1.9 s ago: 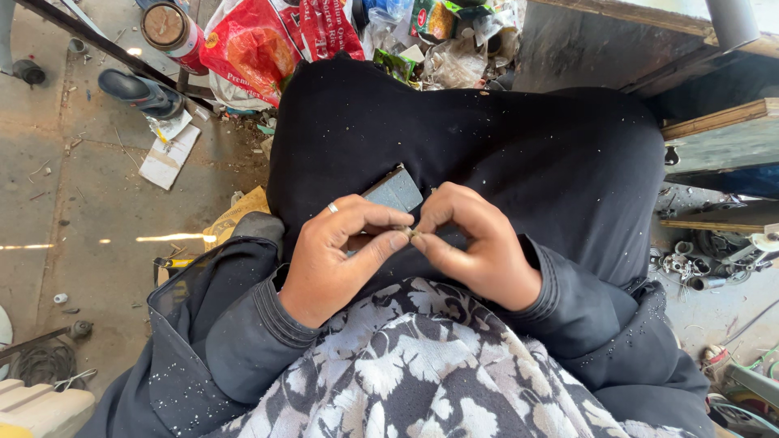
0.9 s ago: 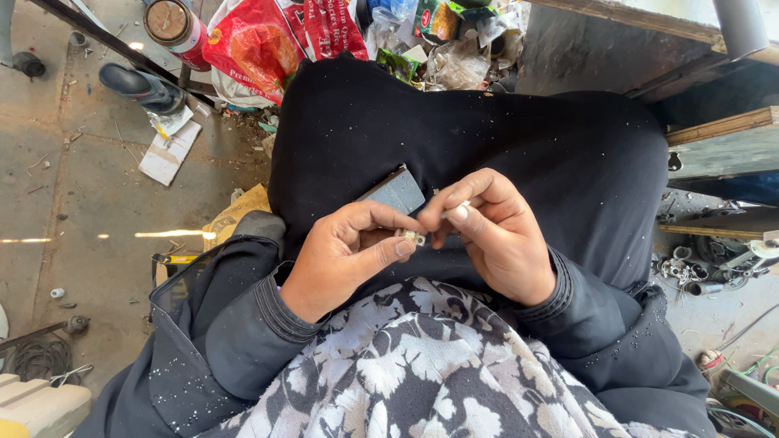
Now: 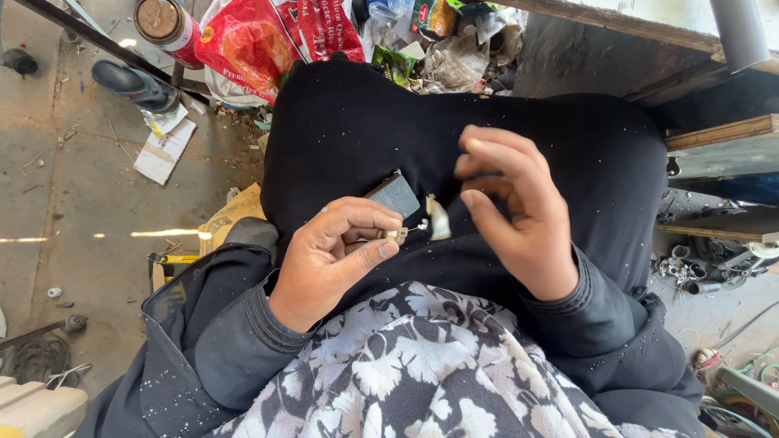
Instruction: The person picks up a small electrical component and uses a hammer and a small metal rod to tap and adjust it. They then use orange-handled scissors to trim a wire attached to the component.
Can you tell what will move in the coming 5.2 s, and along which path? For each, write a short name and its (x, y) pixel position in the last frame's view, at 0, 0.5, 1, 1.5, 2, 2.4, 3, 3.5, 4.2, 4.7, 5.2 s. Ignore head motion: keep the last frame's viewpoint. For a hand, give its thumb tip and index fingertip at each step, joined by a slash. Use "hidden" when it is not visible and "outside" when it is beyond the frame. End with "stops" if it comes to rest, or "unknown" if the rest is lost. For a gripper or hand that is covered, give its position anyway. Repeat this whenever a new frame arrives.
small copper coil component: (396, 235) (402, 245) (408, 253) (411, 250) (413, 258) (415, 259) (425, 259) (437, 254) (447, 251) (445, 254) (443, 256)
left hand: (389, 248)/(392, 226) (393, 259)/(397, 240) (396, 262)/(400, 242) (396, 264)/(403, 238) (403, 264)/(413, 244) (401, 268)/(410, 247) (415, 272)/(420, 252) (427, 266)/(429, 252) (437, 264)/(440, 245) (437, 266)/(448, 245) (432, 255)/(450, 247)
right hand: (466, 202)/(466, 166) (432, 243)/(433, 229) (433, 234)/(430, 201) (427, 260)/(428, 240) (420, 273)/(432, 254) (424, 271)/(432, 261) (442, 259)/(445, 253) (462, 258)/(455, 243) (459, 256)/(470, 246) (460, 252)/(466, 244) (458, 260)/(463, 252)

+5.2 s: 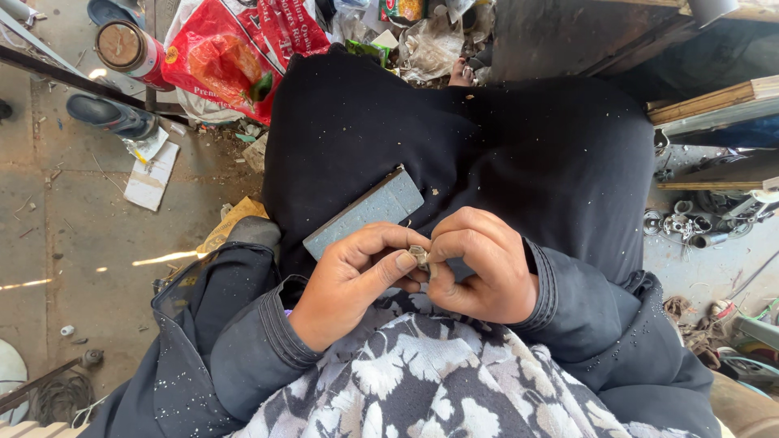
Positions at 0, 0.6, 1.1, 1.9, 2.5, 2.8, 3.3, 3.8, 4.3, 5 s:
small copper coil component: (419, 255) (397, 243) (390, 241) (383, 240) (386, 242) (381, 240) (367, 232) (382, 242) (387, 240) (397, 249)
whitish tape strip: hidden hidden hidden (403, 237) (401, 241) (412, 230) (446, 209) hidden hidden hidden
left hand: (408, 256)/(426, 245) (389, 254)/(396, 236) (376, 247)/(392, 227) (374, 244)/(393, 230) (376, 243)/(396, 227) (374, 242)/(390, 228) (360, 230)/(379, 214) (375, 249)/(384, 225) (380, 248)/(385, 226) (391, 263)/(394, 243)
right hand: (434, 258)/(437, 250) (410, 255)/(407, 228) (408, 244)/(405, 242) (416, 231)/(413, 237) (418, 235)/(417, 239) (438, 216)/(434, 224) (470, 198)/(466, 204) (416, 239)/(408, 221) (408, 248)/(402, 232) (409, 250)/(408, 242)

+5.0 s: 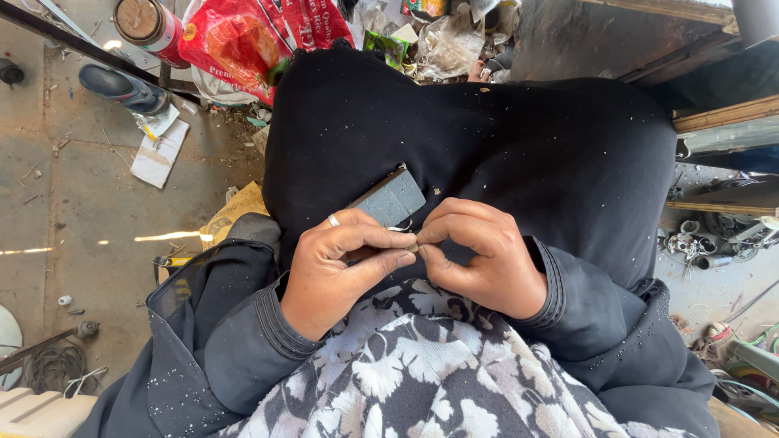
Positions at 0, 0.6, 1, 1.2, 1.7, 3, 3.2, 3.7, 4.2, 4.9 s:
small copper coil component: (413, 247) (408, 237) (411, 241) (415, 242) (416, 231) (419, 238) (419, 238) (411, 249) stops
left hand: (406, 260)/(410, 241) (400, 250)/(404, 233) (403, 253)/(405, 239) (405, 253)/(408, 237) (403, 234)/(410, 216) (411, 246)/(418, 224) (412, 256)/(416, 232) (403, 266)/(406, 239) (399, 259)/(403, 237) (403, 256)/(401, 237)
right hand: (425, 249)/(424, 240) (427, 241)/(419, 233) (424, 242)/(423, 236) (424, 239)/(425, 235) (435, 240)/(427, 226) (437, 242)/(432, 230) (432, 248)/(429, 232) (415, 249)/(419, 235) (418, 240)/(416, 227) (413, 241)/(414, 231)

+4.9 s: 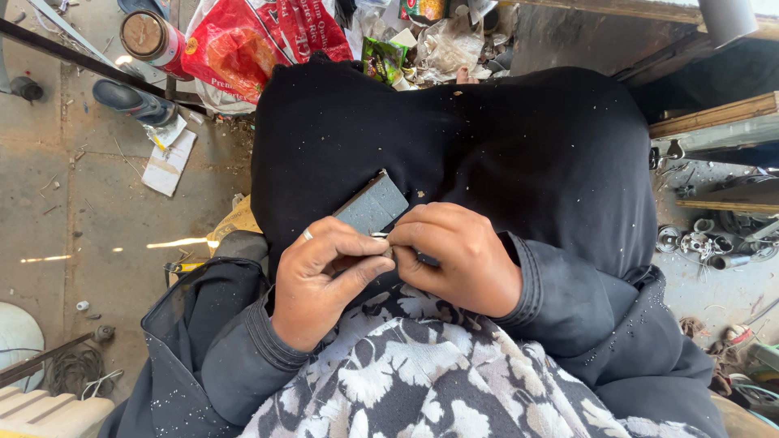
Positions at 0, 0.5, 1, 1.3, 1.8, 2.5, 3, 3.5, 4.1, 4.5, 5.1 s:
small copper coil component: (389, 252) (387, 254) (380, 255) (377, 255) (381, 262) (388, 261) (388, 248) (395, 251) (385, 238) (375, 233) (376, 226)
left hand: (385, 263)/(383, 245) (383, 268)/(380, 250) (374, 262)/(376, 246) (369, 258)/(371, 241) (375, 261)/(373, 247) (372, 261)/(382, 242) (377, 253)/(383, 231) (389, 248)/(394, 230) (375, 240)/(387, 219) (364, 234)/(377, 213) (360, 226)/(375, 206)
right hand: (394, 248)/(394, 239) (396, 258)/(394, 246) (399, 258)/(389, 245) (397, 263)/(389, 244) (393, 268)/(392, 248) (409, 263)/(402, 246) (408, 262)/(400, 242) (484, 163)/(496, 128) outside outside outside

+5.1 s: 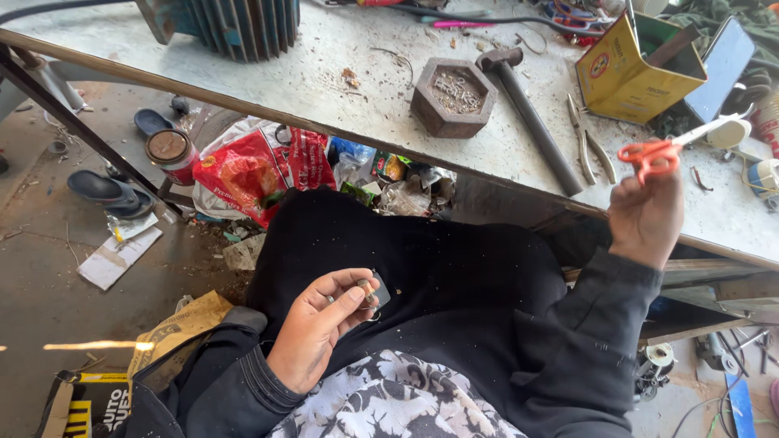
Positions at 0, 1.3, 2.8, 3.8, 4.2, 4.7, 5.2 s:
small copper coil component: (368, 292) (358, 272) (365, 282) (365, 288) (366, 286) (365, 283) (360, 282)
orange-handled scissors: (673, 145) (379, 289) stops
left hand: (357, 289)/(369, 278) (352, 280)/(356, 261) (357, 291)/(359, 275) (358, 301)/(359, 288) (357, 299)/(358, 282) stops
right hand: (670, 153)/(656, 140) (384, 333)/(389, 273) (383, 336)/(381, 274) (380, 341)/(380, 275) (382, 340)/(383, 274) (378, 343)/(378, 277) (382, 337)/(385, 271)

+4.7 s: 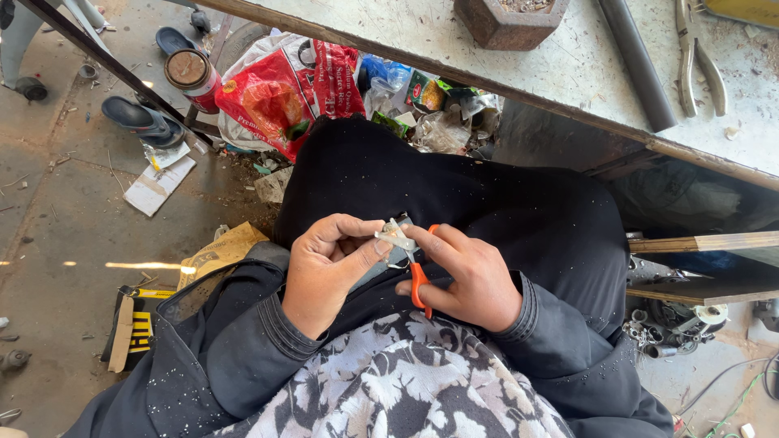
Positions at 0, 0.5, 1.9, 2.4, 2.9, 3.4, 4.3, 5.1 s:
small copper coil component: (389, 231) (385, 230) (397, 239) (397, 242) (399, 243) (396, 241) (407, 247) (404, 253)
orange-handled scissors: (411, 252) (416, 248) (421, 249) (421, 251) (420, 251) (419, 256) (426, 261) (423, 261)
left hand: (381, 246)/(381, 229) (375, 238)/(380, 224) (377, 238)/(398, 227) (381, 242)/(397, 231) (382, 246)/(395, 235) (381, 244)/(390, 228) (393, 254)/(402, 238) (394, 260)/(398, 244)
right hand: (402, 295)/(405, 225) (407, 289)/(413, 219) (408, 291)/(421, 214) (411, 287)/(421, 213) (412, 286)/(421, 215) (408, 293)/(419, 239) (409, 293)/(423, 245) (403, 288)/(421, 247)

